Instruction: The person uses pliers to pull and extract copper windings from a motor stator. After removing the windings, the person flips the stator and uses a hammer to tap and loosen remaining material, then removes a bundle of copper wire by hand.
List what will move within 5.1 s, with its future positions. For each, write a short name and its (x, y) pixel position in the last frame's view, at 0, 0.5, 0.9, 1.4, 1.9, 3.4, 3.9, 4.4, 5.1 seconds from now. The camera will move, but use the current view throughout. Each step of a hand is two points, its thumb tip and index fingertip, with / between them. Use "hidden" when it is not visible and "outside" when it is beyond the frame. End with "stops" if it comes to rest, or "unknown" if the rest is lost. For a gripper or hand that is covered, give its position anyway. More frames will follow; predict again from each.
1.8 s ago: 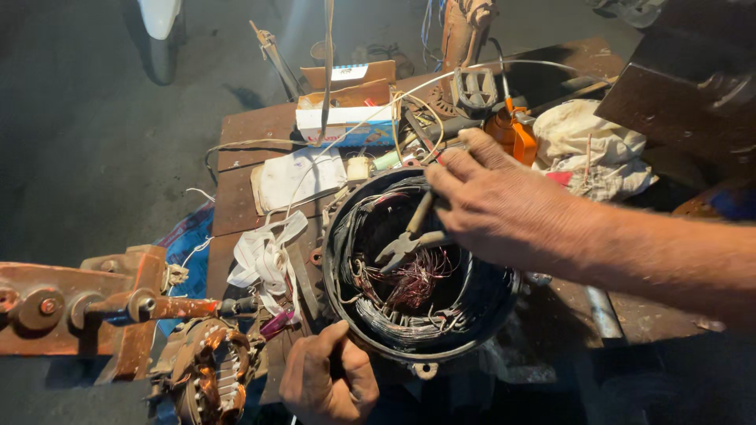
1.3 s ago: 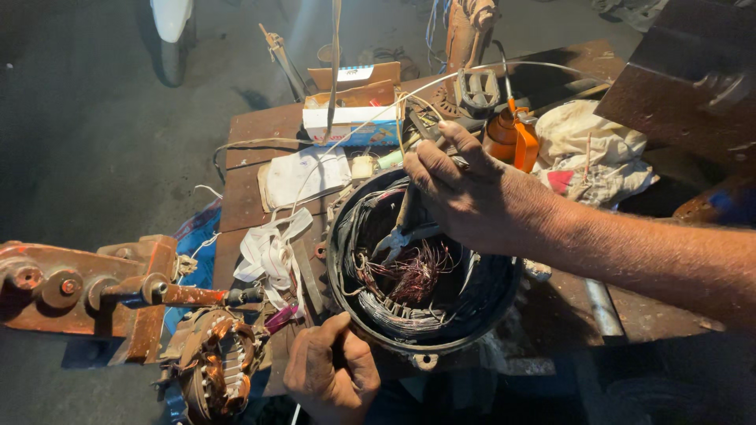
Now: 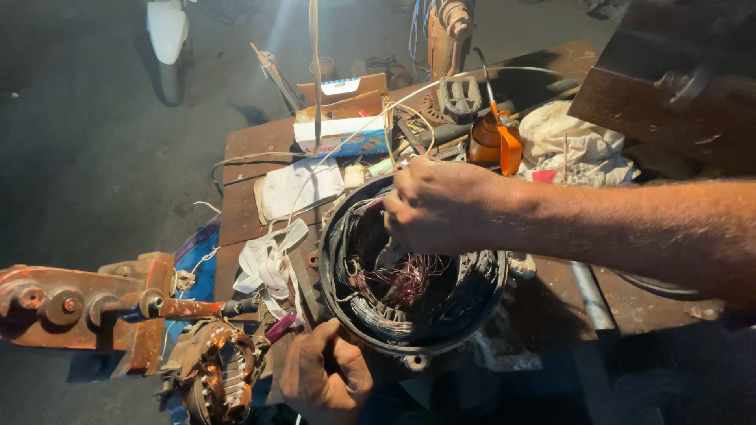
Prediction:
metal pliers: (393, 247) (375, 252) (400, 250) (423, 223) (386, 253) (466, 248) (478, 243) (482, 234) (496, 225)
left hand: (336, 342)/(329, 322) (339, 336)/(332, 315) (339, 333)/(331, 314) (338, 335)/(334, 313) (337, 337)/(333, 316) (410, 313)/(376, 272) (460, 364)/(395, 277) (421, 317)/(398, 254) (356, 262)/(366, 251)
right hand: (409, 228)/(420, 211) (385, 223)/(393, 213) (425, 218)/(423, 201) (466, 209)/(452, 185) (426, 246)/(416, 222) (458, 288)/(453, 299) (470, 285)/(468, 303) (474, 271)/(474, 293) (474, 274)/(463, 264)

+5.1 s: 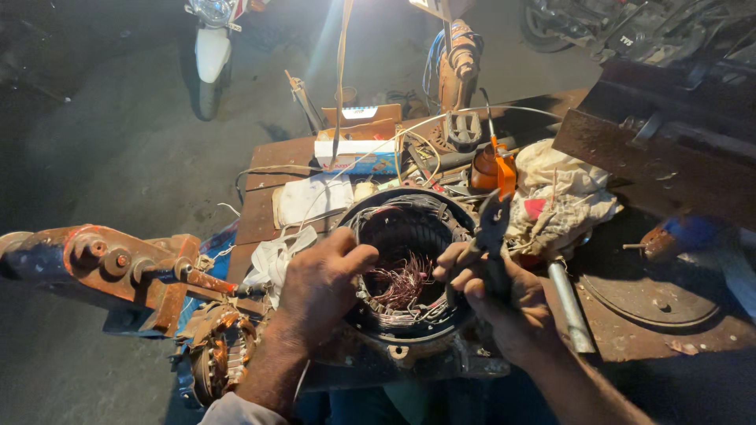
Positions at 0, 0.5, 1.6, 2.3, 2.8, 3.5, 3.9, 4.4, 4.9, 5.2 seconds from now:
metal pliers: (487, 242) (411, 241) (394, 243) (395, 241) (406, 225) (548, 271) (554, 299) (557, 290) stops
left hand: (358, 268)/(369, 259) (354, 249)/(361, 249) (355, 243)/(357, 244) (370, 245)/(367, 247) (354, 216)/(356, 214) (348, 291)/(336, 266) (357, 317)/(320, 278) (324, 342)/(311, 321) (327, 354)/(331, 340) (330, 352)/(342, 341)
right hand: (463, 284)/(455, 275) (452, 240)/(438, 223) (419, 250)/(420, 237) (428, 239)/(428, 232) (426, 235)/(435, 217) (552, 306)/(560, 286) (565, 330)/(568, 305) (525, 306)/(524, 271) (523, 327)/(507, 297) (528, 343)/(513, 309)

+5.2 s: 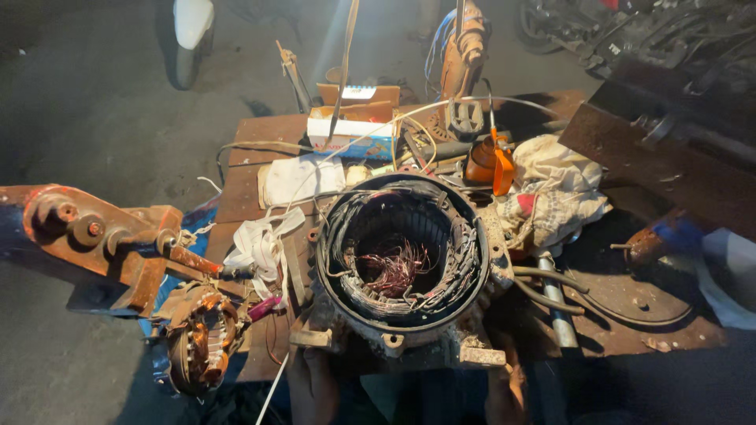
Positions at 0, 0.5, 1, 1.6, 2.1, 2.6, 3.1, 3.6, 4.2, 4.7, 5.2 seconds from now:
large motor stator housing: (402, 262) (417, 260) (441, 306) (404, 260) (384, 216) (382, 209) (386, 207) (377, 205) (385, 207) (391, 201) (387, 197)
left hand: (311, 339)/(322, 327) (336, 350)/(358, 347) (320, 357)/(352, 345) (297, 278)/(334, 290) (291, 218)/(304, 245) (284, 222)/(295, 242) (294, 229)/(308, 244) (277, 203)/(290, 224) (330, 339)/(261, 284) (362, 261)/(317, 201) (362, 271)/(310, 208)
right hand: (511, 336)/(496, 302) (534, 340)/(519, 297) (604, 367)/(596, 289) (433, 253)/(455, 212) (383, 168)/(390, 135) (372, 148)/(369, 122) (380, 115)/(370, 113) (319, 143)/(337, 143) (452, 259)/(514, 207) (426, 243)/(493, 176) (434, 227)/(481, 153)

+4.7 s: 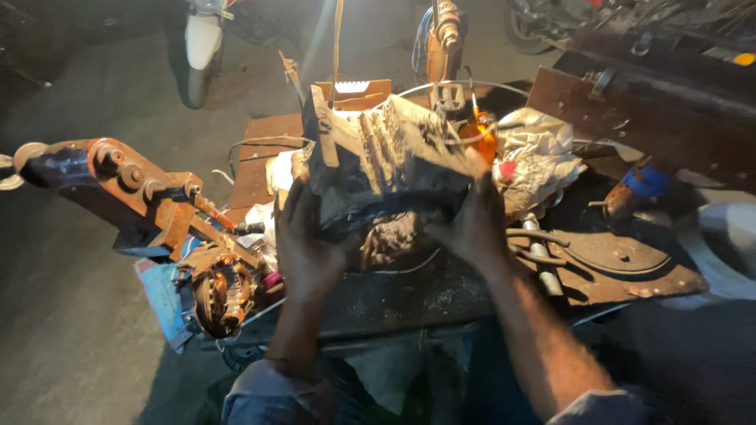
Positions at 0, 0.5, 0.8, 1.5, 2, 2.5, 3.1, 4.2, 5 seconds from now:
metal pliers: (534, 246) (534, 246) (534, 246) (534, 246) (534, 246) (505, 241) (422, 311) (386, 307) (464, 294)
large motor stator housing: (387, 179) (383, 175) (378, 174) (366, 177) (391, 177) (386, 178) (381, 180) stops
left hand: (364, 234)/(320, 181) (364, 245)/(314, 185) (337, 221)/(313, 182) (345, 250)/(297, 209) (359, 243)/(314, 195) (357, 244)/(311, 202) (351, 250)/(305, 205) (333, 245)/(303, 210) (324, 218)/(290, 185)
right hand: (424, 222)/(481, 154) (430, 205)/(468, 132) (414, 242)/(472, 188) (419, 210)/(451, 130) (501, 243)/(526, 221) (510, 260)/(520, 241) (429, 337)/(422, 332) (389, 321)/(390, 319) (461, 318)/(457, 306)

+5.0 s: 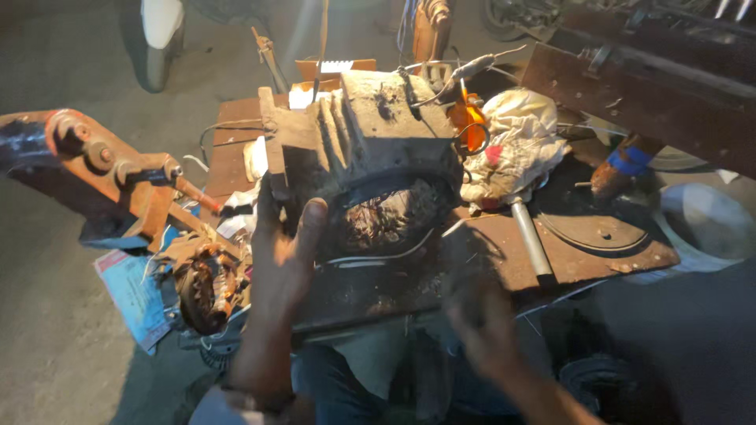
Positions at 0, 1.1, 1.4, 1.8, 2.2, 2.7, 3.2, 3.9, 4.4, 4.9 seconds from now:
metal pliers: (463, 277) (510, 227) (510, 227) (510, 227) (510, 227) (510, 227) (510, 227) (510, 226) (503, 280) (372, 296)
large motor stator housing: (364, 163) (371, 160) (371, 160) (371, 160) (371, 160) (371, 160) (371, 160) (371, 160) (372, 160) (379, 158)
long white cable: (360, 259) (360, 259) (372, 272) (448, 247) (497, 261) (538, 279) (542, 222) (558, 299) stops
left hand: (314, 204)/(273, 170) (332, 285)/(318, 259) (337, 283)/(324, 267) (350, 285)/(327, 267) (362, 288)/(355, 264) (371, 291)/(363, 265) (304, 314)/(288, 319) (306, 214)/(275, 194) (346, 138)/(325, 117) (318, 152)/(324, 130)
right hand: (451, 303)/(446, 291) (405, 266)/(414, 246) (410, 277)/(414, 273) (533, 229)/(537, 226) (432, 274)/(429, 247) (494, 278)/(482, 259) (546, 220)/(558, 210) (522, 228)/(531, 215) (515, 291)/(502, 273) (385, 329)/(365, 317)

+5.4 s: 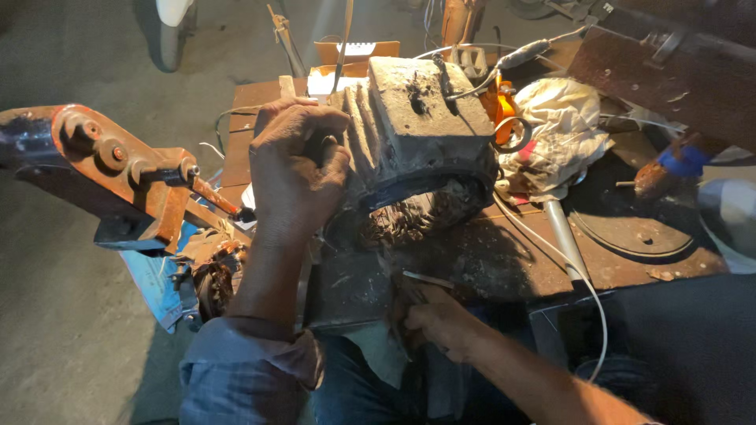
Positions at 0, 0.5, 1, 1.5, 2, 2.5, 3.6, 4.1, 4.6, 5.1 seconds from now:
metal pliers: (398, 289) (386, 288) (405, 307) (490, 370) (461, 366) (466, 361) (515, 307) (452, 264) (426, 275) (420, 275)
large motor stator housing: (404, 151) (400, 151) (398, 150) (411, 162) (433, 153) stops
bundle of copper wire: (386, 226) (385, 226) (386, 225) (442, 288) (414, 291) (410, 295) (400, 297) (385, 312) (367, 322) (336, 295)
left hand: (334, 146)/(341, 122) (327, 147)/(332, 125) (314, 118)/(309, 99) (347, 171)/(310, 134) (394, 299)/(369, 256) (394, 316)/(374, 289) (385, 327)/(355, 297) (345, 322)/(335, 305) (324, 315)/(310, 296) (291, 298)/(280, 273)
right hand: (410, 321)/(389, 294) (388, 326)/(374, 305) (399, 352)/(386, 328) (485, 393)/(466, 358) (468, 401)/(448, 357) (471, 399)/(468, 344) (505, 333)/(503, 305) (454, 294)/(443, 283) (444, 290)/(422, 282) (438, 288)/(416, 277)

